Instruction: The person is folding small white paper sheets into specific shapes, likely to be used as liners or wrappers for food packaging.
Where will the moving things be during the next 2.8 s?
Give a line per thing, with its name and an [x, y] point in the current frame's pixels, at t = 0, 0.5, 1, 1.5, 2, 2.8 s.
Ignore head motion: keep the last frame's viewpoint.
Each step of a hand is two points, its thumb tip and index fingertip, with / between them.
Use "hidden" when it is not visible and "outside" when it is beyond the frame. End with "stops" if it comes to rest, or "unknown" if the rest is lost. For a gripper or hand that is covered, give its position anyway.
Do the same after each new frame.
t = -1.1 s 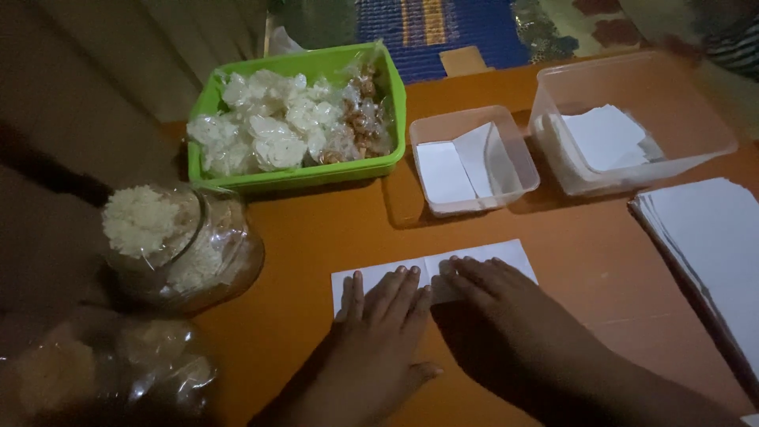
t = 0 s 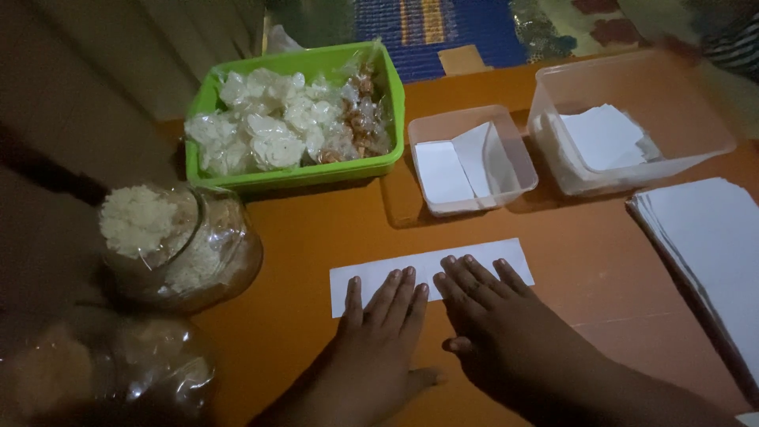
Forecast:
right hand: [451, 345]/[436, 279] [452, 343]/[437, 282] [454, 344]/[437, 280] [441, 353]/[437, 280] [438, 364]/[432, 287] [442, 363]/[431, 288]

